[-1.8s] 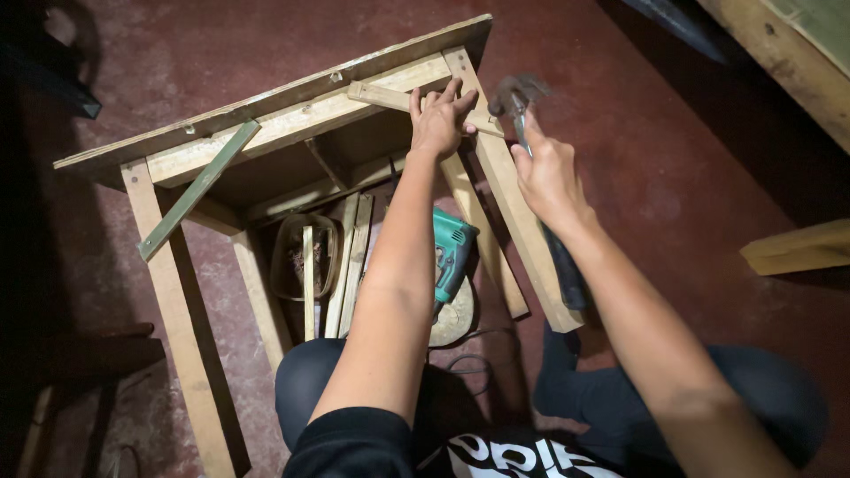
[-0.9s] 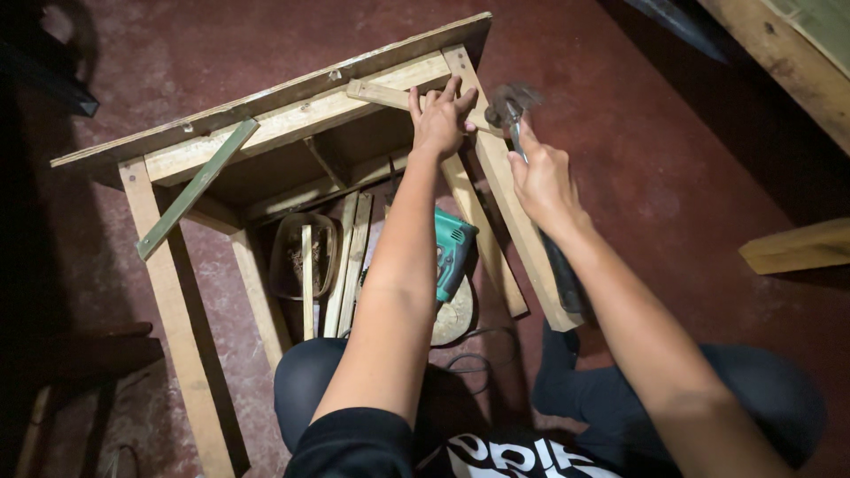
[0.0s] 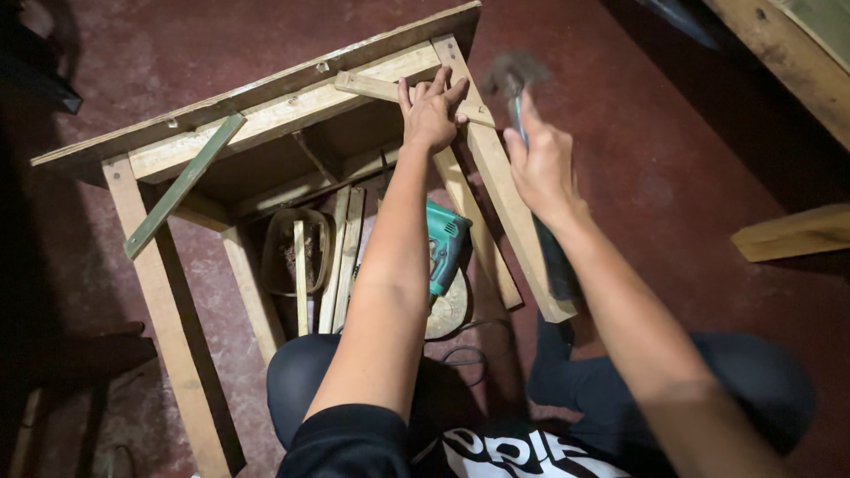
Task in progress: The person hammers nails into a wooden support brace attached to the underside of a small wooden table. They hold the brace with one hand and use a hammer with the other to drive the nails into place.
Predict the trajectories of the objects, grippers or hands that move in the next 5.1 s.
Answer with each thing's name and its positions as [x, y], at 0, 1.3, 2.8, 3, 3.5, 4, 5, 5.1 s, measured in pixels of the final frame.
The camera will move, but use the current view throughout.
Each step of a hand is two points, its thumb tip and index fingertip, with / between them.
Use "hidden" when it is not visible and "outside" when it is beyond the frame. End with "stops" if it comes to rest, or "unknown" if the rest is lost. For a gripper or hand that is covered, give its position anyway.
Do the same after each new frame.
claw hammer with dark handle: [537, 178] [535, 188] [532, 172] [524, 189] [525, 187] [530, 171] [530, 179] [530, 171]
right hand: [512, 133]/[525, 86] [504, 138]/[513, 89] [511, 126]/[528, 83] [499, 146]/[507, 102] [500, 140]/[514, 100] [510, 126]/[533, 81] [506, 133]/[520, 88] [509, 125]/[528, 80]

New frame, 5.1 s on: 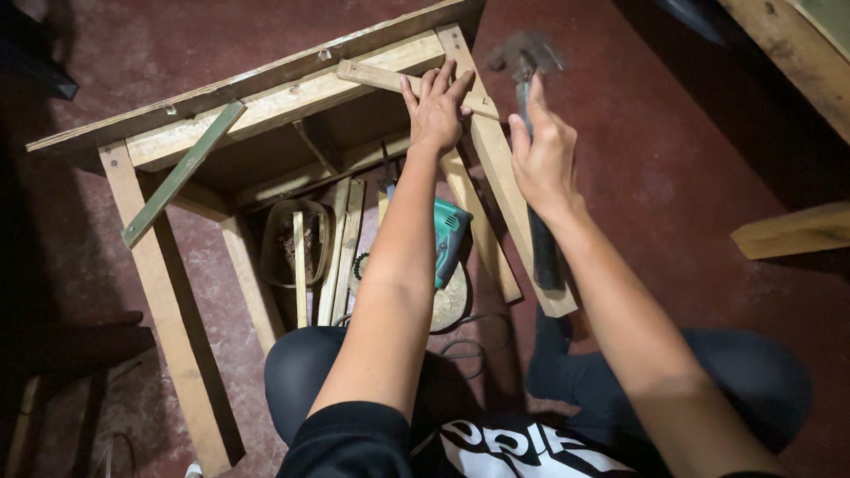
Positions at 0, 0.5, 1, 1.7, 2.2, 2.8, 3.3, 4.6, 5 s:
claw hammer with dark handle: [535, 163] [532, 177] [537, 172] [531, 179] [532, 180] [537, 177] [535, 178] [536, 171] [535, 179]
right hand: [515, 116]/[535, 70] [510, 131]/[524, 89] [513, 124]/[526, 80] [507, 134]/[517, 89] [507, 134]/[513, 91] [518, 137]/[521, 76] [514, 136]/[516, 75] [517, 133]/[531, 74] [514, 137]/[519, 79]

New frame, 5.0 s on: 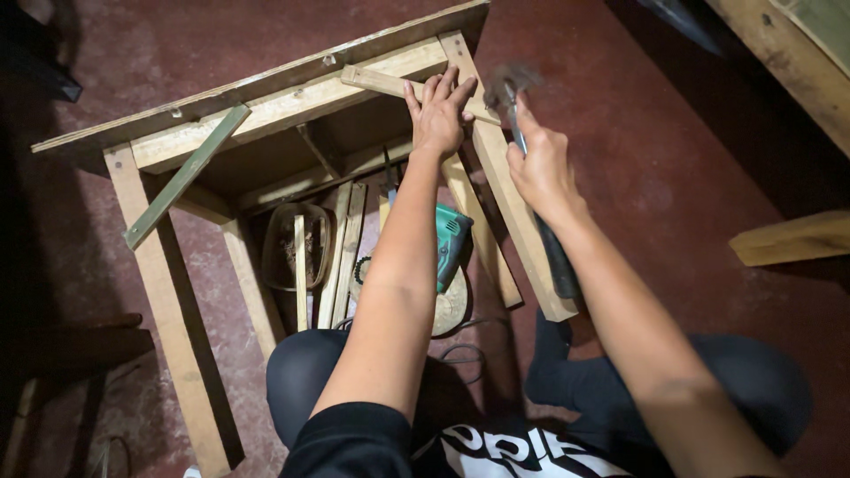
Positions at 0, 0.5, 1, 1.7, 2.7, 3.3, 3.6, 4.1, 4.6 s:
left hand: [467, 114]/[472, 78] [468, 114]/[472, 79] [468, 114]/[472, 78] [468, 115]/[472, 79] [474, 136]/[473, 84] [465, 118]/[473, 86] stops
right hand: [516, 143]/[520, 85] [517, 147]/[517, 89] [518, 147]/[517, 98] [524, 136]/[525, 104] [519, 153]/[522, 107] [517, 149]/[516, 101] [519, 150]/[522, 97] [517, 146]/[524, 89] [516, 151]/[535, 97]

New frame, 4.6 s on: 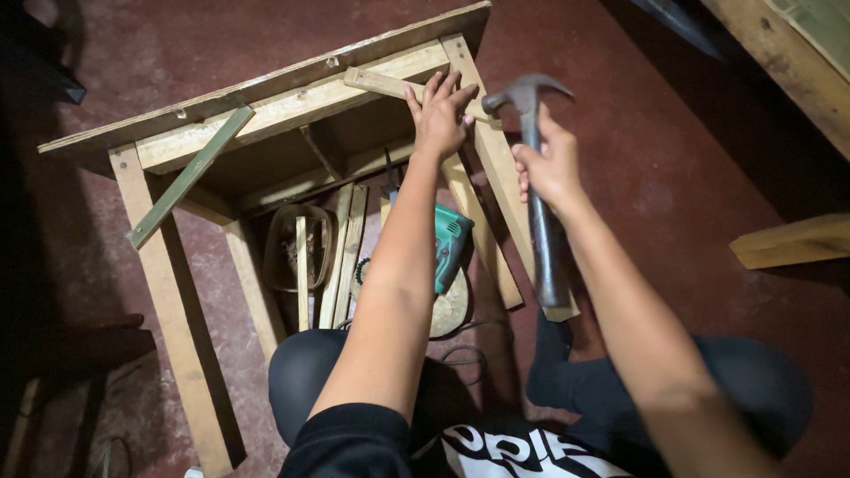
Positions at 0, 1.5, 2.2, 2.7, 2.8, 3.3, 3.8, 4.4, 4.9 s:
claw hammer with dark handle: [538, 189] [516, 195] [515, 197] [515, 196] [514, 198] [516, 197] [514, 196] [529, 191] [548, 171]
left hand: [471, 121]/[476, 86] [483, 109]/[483, 107] [478, 127]/[480, 111] [477, 137]/[485, 107] [475, 137]/[479, 117] [479, 136]/[485, 107] [478, 132]/[485, 107] [456, 130]/[474, 89] [452, 126]/[472, 86]
right hand: [517, 151]/[536, 98] [512, 161]/[514, 148] [510, 159]/[514, 147] [509, 159]/[513, 147] [509, 159]/[513, 147] [508, 158]/[513, 147] [508, 159]/[514, 145] [517, 152]/[525, 134] [525, 134]/[535, 83]

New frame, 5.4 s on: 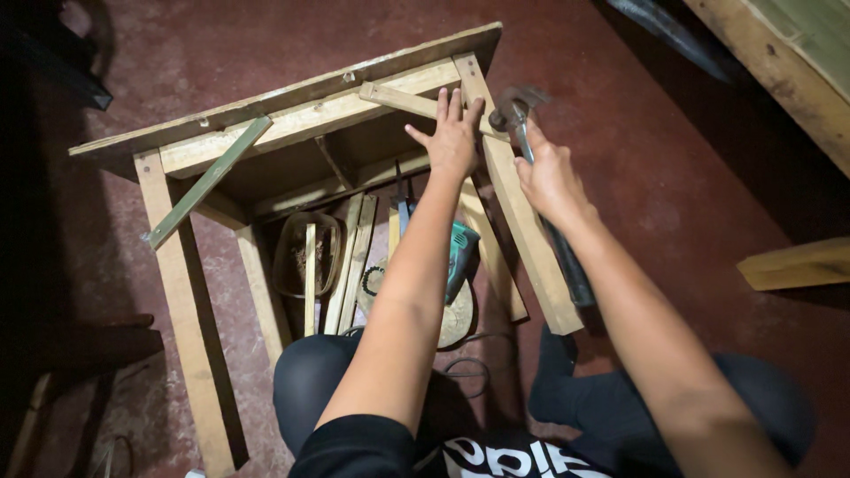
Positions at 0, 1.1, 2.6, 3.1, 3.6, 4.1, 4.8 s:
claw hammer with dark handle: [547, 197] [550, 185] [549, 196] [557, 164] [538, 202] [548, 192] [561, 185]
right hand: [519, 160]/[526, 109] [531, 154]/[540, 111] [524, 160]/[530, 108] [539, 130]/[556, 80] [532, 149]/[521, 142] [532, 175]/[554, 125] [541, 154]/[545, 100]

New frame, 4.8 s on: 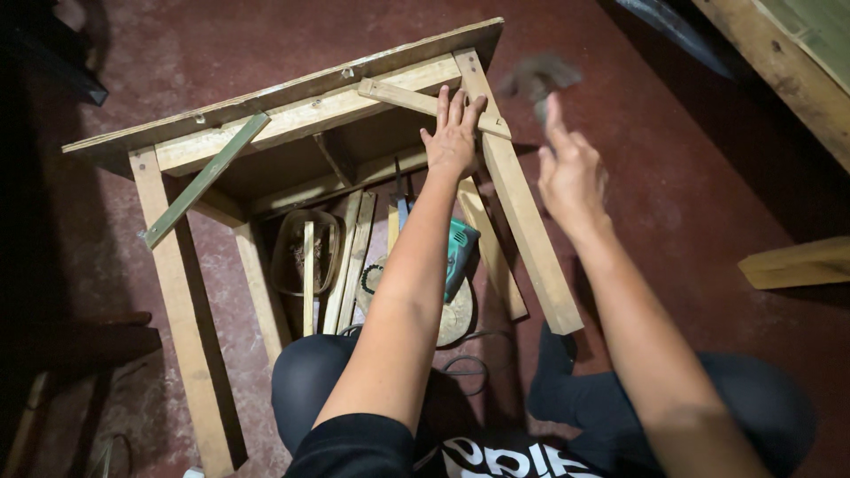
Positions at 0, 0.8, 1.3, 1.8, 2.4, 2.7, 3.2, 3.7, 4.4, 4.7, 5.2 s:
claw hammer with dark handle: [563, 183] [559, 189] [547, 189] [544, 191] [548, 193] [558, 166] [549, 196] stops
left hand: [460, 139]/[482, 95] [468, 128]/[467, 90] [465, 112]/[461, 100] stops
right hand: [543, 152]/[548, 96] [541, 157]/[542, 148] [529, 167]/[538, 126] [526, 170]/[539, 129] [526, 172]/[540, 132] [541, 149]/[570, 99] [527, 170]/[542, 126] [530, 173]/[545, 131] [534, 169]/[549, 123] [526, 171]/[539, 128] [527, 172]/[541, 126]

